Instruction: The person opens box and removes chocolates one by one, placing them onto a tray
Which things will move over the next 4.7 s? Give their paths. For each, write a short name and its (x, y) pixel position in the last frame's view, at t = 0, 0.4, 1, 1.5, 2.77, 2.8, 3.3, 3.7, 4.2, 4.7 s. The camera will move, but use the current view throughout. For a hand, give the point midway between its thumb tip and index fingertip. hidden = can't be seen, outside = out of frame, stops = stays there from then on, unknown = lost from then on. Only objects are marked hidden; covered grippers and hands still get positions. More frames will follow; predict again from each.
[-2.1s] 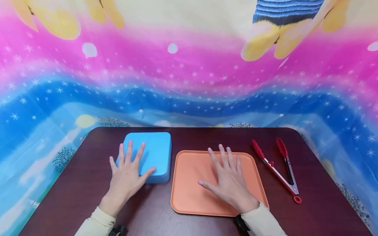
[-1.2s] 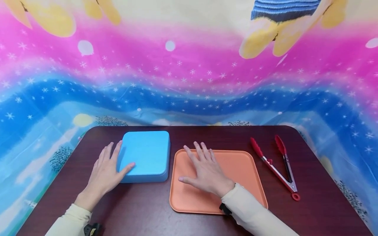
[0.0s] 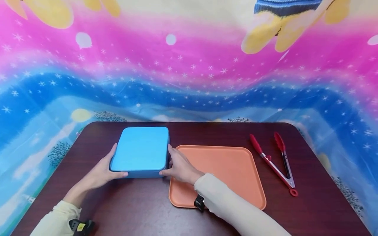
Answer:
blue box lid: (141, 149) (140, 149) (140, 148) (140, 148) (139, 147) (139, 147) (140, 142) (138, 139) (138, 142) (132, 148)
left hand: (123, 157) (121, 158) (120, 158) (119, 159) (120, 156) (120, 156) (120, 152) (118, 150) (115, 149) (107, 152)
right hand: (166, 158) (165, 157) (165, 157) (165, 157) (160, 155) (160, 155) (161, 150) (162, 147) (161, 150) (158, 155)

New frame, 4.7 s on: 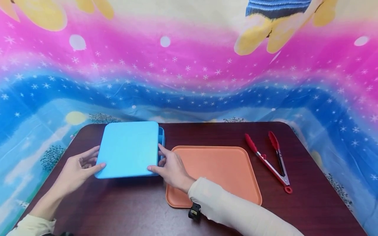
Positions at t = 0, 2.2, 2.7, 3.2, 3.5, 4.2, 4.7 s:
blue box lid: (128, 149) (85, 208) (94, 206) (100, 203) (100, 202) (99, 203) (105, 201)
right hand: (154, 155) (119, 212) (125, 208) (131, 199) (131, 200) (133, 200) (134, 189)

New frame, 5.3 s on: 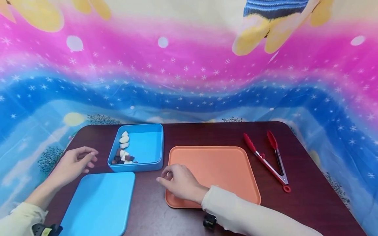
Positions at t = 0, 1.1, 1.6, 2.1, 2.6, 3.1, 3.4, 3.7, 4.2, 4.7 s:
red-tipped metal tongs: (271, 162) (271, 162) (271, 162) (270, 158) (269, 159) (259, 142) (244, 147) (239, 147) (229, 149) (210, 149)
left hand: (97, 154) (114, 138) (118, 137) unknown
right hand: (160, 180) (205, 168) (237, 159) (271, 154) (273, 161) (265, 149) (253, 153) (248, 154) (237, 153) (217, 153)

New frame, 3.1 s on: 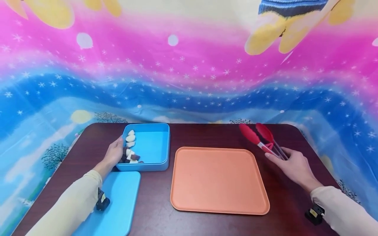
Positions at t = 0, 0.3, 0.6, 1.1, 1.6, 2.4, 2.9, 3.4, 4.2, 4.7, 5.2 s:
red-tipped metal tongs: (269, 146) (253, 150) (248, 150) (238, 151) (219, 151) (191, 147) (177, 146) (168, 149) (157, 153) (158, 153) (165, 150)
brown chocolate piece: (135, 157) (135, 157) (135, 157) (135, 157) (135, 157) (135, 157) (135, 157) (135, 157) (135, 155) (136, 152) (140, 146)
right hand: (275, 152) (262, 157) (257, 158) (246, 157) (225, 155) (198, 151) (183, 152) (176, 151) (167, 158) (167, 156) (174, 155)

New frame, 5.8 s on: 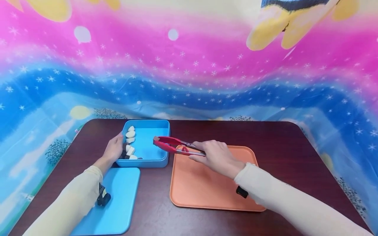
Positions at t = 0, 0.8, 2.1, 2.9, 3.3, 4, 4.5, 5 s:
red-tipped metal tongs: (182, 147) (205, 158) (217, 152) (192, 147) (185, 146) (170, 141) (161, 138) (158, 138)
brown chocolate piece: (156, 139) (179, 152) (189, 152) stops
right hand: (191, 152) (215, 166) (225, 156) (200, 151) (193, 152) (177, 146) (166, 140) (162, 139)

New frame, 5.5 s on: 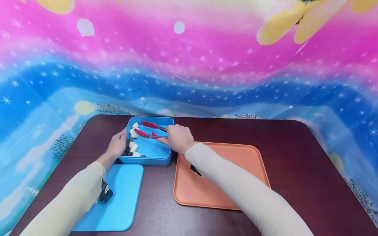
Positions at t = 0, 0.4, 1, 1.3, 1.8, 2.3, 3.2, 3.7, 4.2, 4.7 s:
red-tipped metal tongs: (159, 133) (153, 134) (153, 137) (154, 136) (168, 137) (177, 138) (189, 141) (205, 146) (218, 151) (227, 153)
white chocolate piece: (133, 131) (133, 131) (136, 133) (135, 131) (146, 128) (153, 127) (165, 129) (181, 133) (192, 137) (201, 140)
right hand: (162, 136) (160, 139) (160, 145) (160, 143) (175, 141) (185, 142) (199, 150) (215, 154) (228, 157) (239, 161)

